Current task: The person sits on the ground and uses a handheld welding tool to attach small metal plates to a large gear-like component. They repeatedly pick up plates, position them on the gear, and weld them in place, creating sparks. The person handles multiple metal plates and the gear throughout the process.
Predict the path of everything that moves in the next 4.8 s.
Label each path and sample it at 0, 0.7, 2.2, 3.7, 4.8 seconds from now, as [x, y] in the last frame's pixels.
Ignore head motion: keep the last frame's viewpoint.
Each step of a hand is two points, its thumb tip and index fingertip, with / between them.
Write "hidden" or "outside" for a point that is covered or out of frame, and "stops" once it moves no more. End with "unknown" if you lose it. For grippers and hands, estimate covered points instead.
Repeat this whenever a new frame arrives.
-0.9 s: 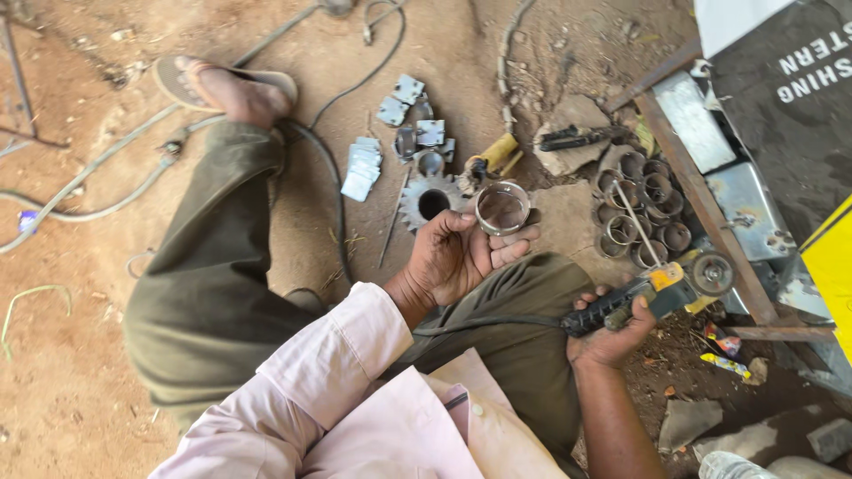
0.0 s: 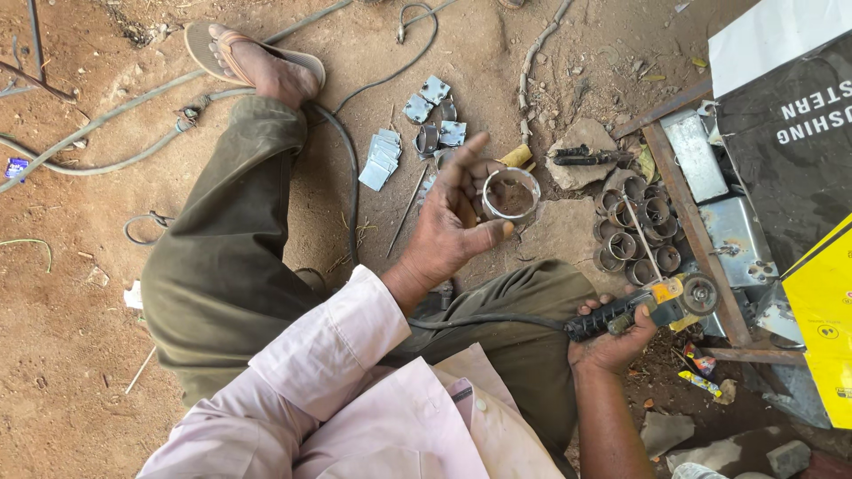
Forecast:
metal ring: [511, 194] [438, 159] [441, 178] hidden hidden
black and yellow welding electrode holder: [623, 309] [628, 308] [623, 301] [623, 299] [619, 266]
small square metal plate: hidden hidden [377, 156] [443, 170] [462, 159]
small hammer: [439, 291] [439, 291] [439, 291] [439, 291] [390, 119]
left hand: [507, 229]/[486, 138] [442, 170]/[419, 139] [395, 169]/[375, 147] [441, 192]/[436, 142] [416, 136]/[412, 131]
right hand: [648, 309]/[627, 288] [649, 306]/[629, 286] [649, 300]/[623, 281] [649, 298]/[624, 280] [622, 264]/[620, 242]

